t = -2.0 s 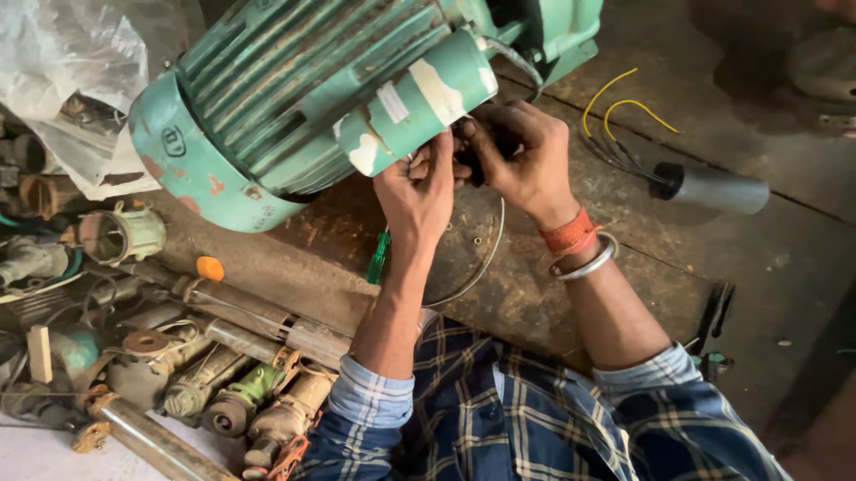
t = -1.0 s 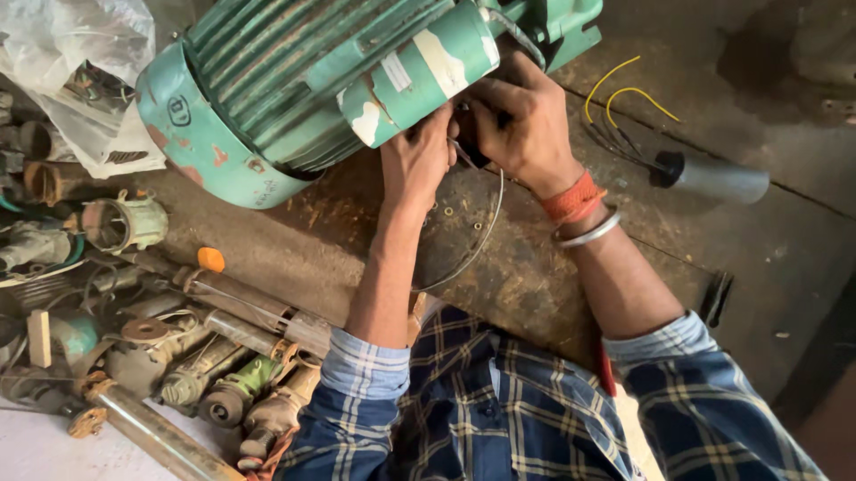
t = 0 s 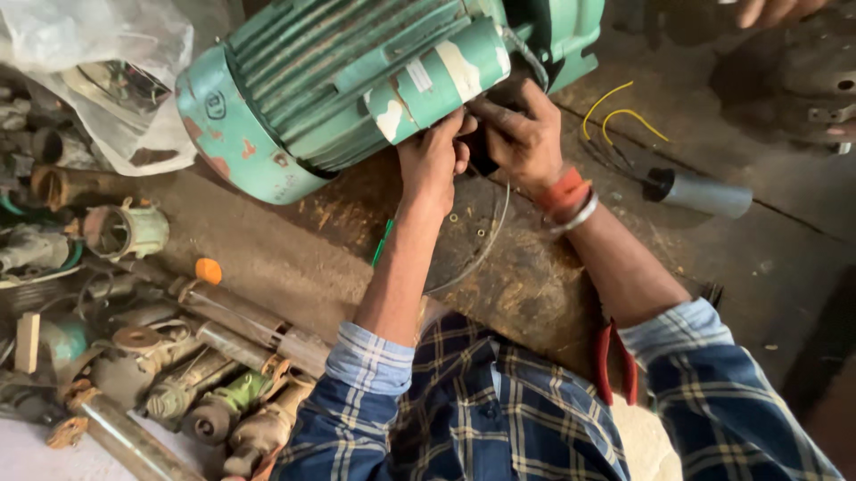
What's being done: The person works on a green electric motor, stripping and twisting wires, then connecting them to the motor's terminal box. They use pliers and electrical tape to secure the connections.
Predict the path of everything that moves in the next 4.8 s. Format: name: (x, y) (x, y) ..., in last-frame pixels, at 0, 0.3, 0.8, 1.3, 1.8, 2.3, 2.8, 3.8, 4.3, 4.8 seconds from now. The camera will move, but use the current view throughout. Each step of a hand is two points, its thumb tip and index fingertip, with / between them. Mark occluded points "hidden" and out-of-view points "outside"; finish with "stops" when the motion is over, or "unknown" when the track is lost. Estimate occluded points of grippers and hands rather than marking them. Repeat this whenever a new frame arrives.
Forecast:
grey wire with stripped copper ends: (495, 235) (503, 237) (501, 238) (501, 234) (502, 223) (502, 215) (502, 225) (504, 213) (507, 218) (502, 212)
left hand: (457, 103)/(452, 98) (460, 100)/(459, 101) (462, 95)/(466, 99) (457, 97)/(468, 98) (479, 85)/(471, 92) (422, 154)/(432, 148) (405, 250)/(413, 247) (470, 102)/(459, 90) stops
right hand: (486, 118)/(475, 92) (483, 92)/(487, 106) (480, 99)/(482, 88) (492, 108)/(495, 93) (492, 106)/(493, 85) (522, 193)/(524, 180) (494, 175)/(501, 165) (488, 104)/(479, 79) (486, 98)/(480, 78) (487, 96)/(479, 78)

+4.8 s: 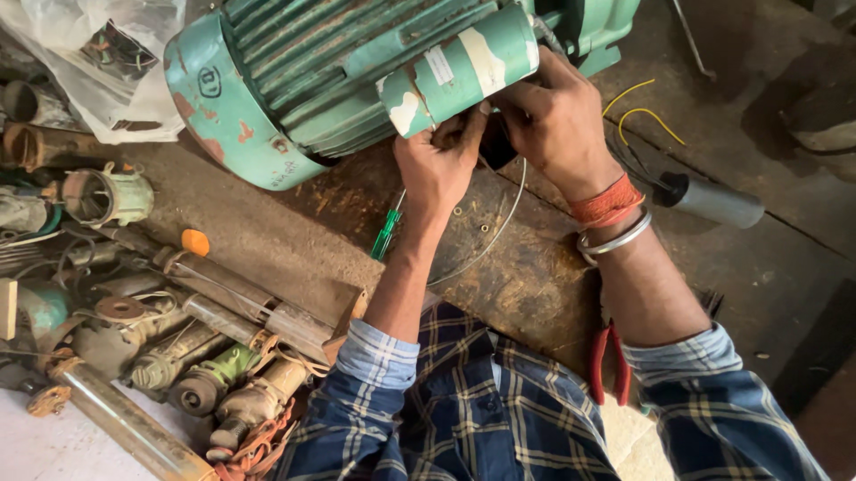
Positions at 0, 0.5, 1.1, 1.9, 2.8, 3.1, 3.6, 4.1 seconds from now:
grey wire with stripped copper ends: (506, 224) (507, 225) (503, 287) (477, 383) (478, 378) (484, 351) (495, 349) (491, 337)
left hand: (481, 110)/(469, 93) (486, 106)/(472, 94) (480, 207)/(463, 170) (447, 322)/(432, 284) (474, 328)/(446, 304) (427, 319)/(424, 287) (458, 327)/(464, 310) (479, 325)/(477, 318)
right hand: (499, 102)/(493, 83) (507, 104)/(503, 89) (500, 225)/(505, 208) (489, 318)/(481, 303) (491, 325)/(495, 320) (500, 315)/(497, 308) (512, 329)/(507, 320) (581, 271)/(592, 255)

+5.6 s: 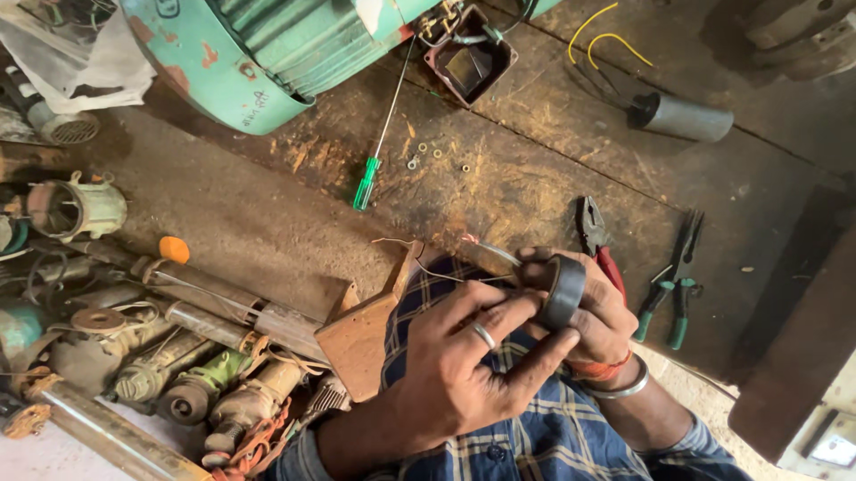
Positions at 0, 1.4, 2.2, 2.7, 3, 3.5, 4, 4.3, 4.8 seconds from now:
grey wire with stripped copper ends: (492, 279) (588, 259) (585, 267) (573, 290) (592, 285) (597, 287) (566, 328) (602, 306) (604, 297)
roll of black electrical tape: (558, 293) (504, 321) (494, 320) (497, 330) (494, 323) stops
left hand: (561, 347)/(533, 304) (491, 353)/(501, 332) (472, 360)/(484, 344) (472, 368)/(491, 351) (464, 361)/(476, 346) (474, 348)/(451, 340) (475, 341)/(434, 333) (478, 345)/(463, 317) (475, 348)/(443, 338)
right hand: (528, 323)/(547, 297) (538, 345)/(539, 313) (531, 346)/(539, 311) (519, 360)/(529, 336) (519, 352)/(535, 320) (519, 349)/(533, 319) (519, 338)/(531, 311) (523, 340)/(531, 321) (527, 334)/(539, 310)

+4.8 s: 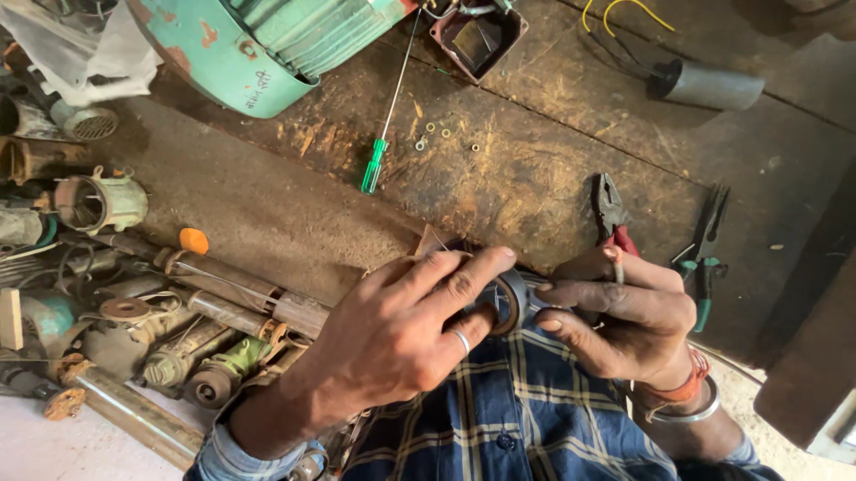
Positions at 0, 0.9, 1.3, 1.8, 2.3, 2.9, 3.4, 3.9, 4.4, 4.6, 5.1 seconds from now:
grey wire with stripped copper ends: (619, 273) (570, 266) (534, 268) (588, 245) (554, 235) (556, 221) (529, 276) (540, 210) (526, 205) (543, 205) (514, 269)
roll of black electrical tape: (503, 302) (495, 286) (500, 292) (481, 278) (493, 287) (494, 275) (473, 268) (475, 272) (456, 261) (451, 261) (426, 244)
left hand: (483, 329)/(451, 319) (468, 320)/(446, 315) (477, 317)/(444, 311) (459, 313)/(455, 297) (461, 309)/(435, 300) (449, 307)/(431, 298) (463, 297)/(451, 291) (488, 312)/(462, 287) (510, 287)/(442, 271) (512, 282)/(432, 266) (456, 240)/(428, 253)
right hand: (537, 314)/(549, 288) (536, 295)/(535, 281) (534, 289)/(539, 275) (530, 287)/(535, 272) (526, 298)/(528, 276) (517, 283)/(527, 273) (534, 282)/(537, 254) (506, 256)/(515, 257) (538, 240)/(523, 246) (564, 245)/(543, 250) (523, 206)/(516, 210)

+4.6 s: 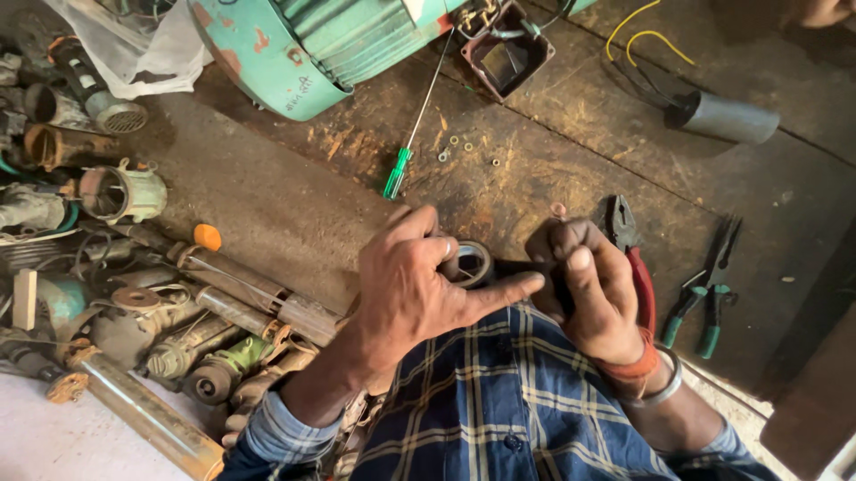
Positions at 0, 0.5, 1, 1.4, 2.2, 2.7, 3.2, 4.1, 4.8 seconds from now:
grey wire with stripped copper ends: (559, 215) (526, 277) (510, 226) (522, 286) (497, 264) (577, 263) (501, 281) (476, 282) (467, 274)
roll of black electrical tape: (467, 265) (443, 247) (445, 266) (463, 276) (453, 290) (329, 303) (424, 246) (416, 260) (403, 264)
left hand: (525, 288)/(448, 269) (472, 244)/(443, 256) (480, 267)/(457, 273) (484, 260)/(477, 280) (483, 315)/(448, 305) (384, 282)/(362, 300) (397, 248)/(410, 236) (431, 254)/(429, 228) (411, 276)/(401, 228)
right hand: (578, 254)/(556, 259) (538, 216)/(530, 219) (489, 280)/(479, 266) (519, 257)/(497, 239) (494, 323)/(503, 315) (645, 239)/(619, 216) (514, 265)/(520, 258) (506, 256)/(526, 269) (480, 243)/(463, 209)

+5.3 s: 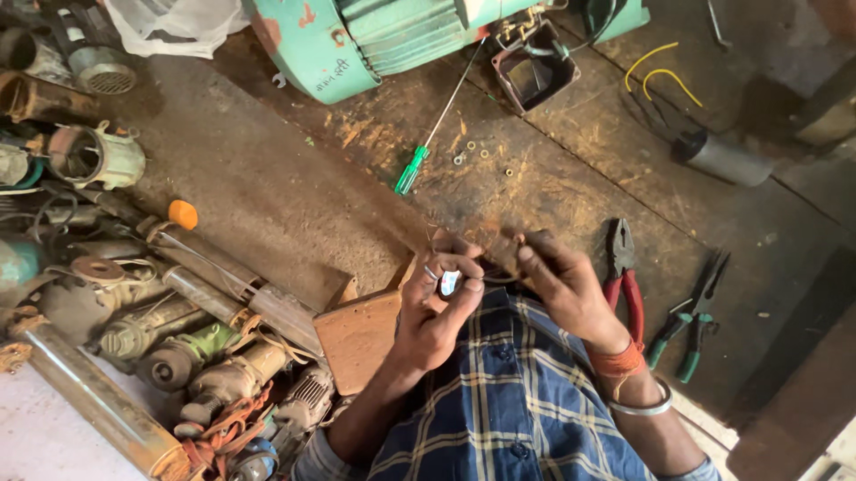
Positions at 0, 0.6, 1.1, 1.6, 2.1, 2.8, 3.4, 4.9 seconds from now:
grey wire with stripped copper ends: (500, 281) (526, 256) (521, 278) (512, 271) (506, 267) (519, 268) (508, 269) (523, 266)
roll of black electrical tape: (453, 281) (466, 279) (474, 282) (462, 290) (456, 282) hidden hidden (553, 239)
left hand: (481, 282)/(479, 275) (506, 283)/(509, 267) (510, 294)/(516, 277) (502, 281)/(509, 268) (498, 279)/(500, 260) (499, 273)/(469, 239) (510, 285)/(493, 225) (522, 276)/(522, 243)
right hand: (523, 253)/(506, 235) (537, 272)/(525, 251) (526, 286)/(524, 273) (512, 281)/(518, 270) (511, 275)/(512, 267) (515, 278)/(520, 250) (528, 267)/(528, 260) (551, 280)/(535, 266)

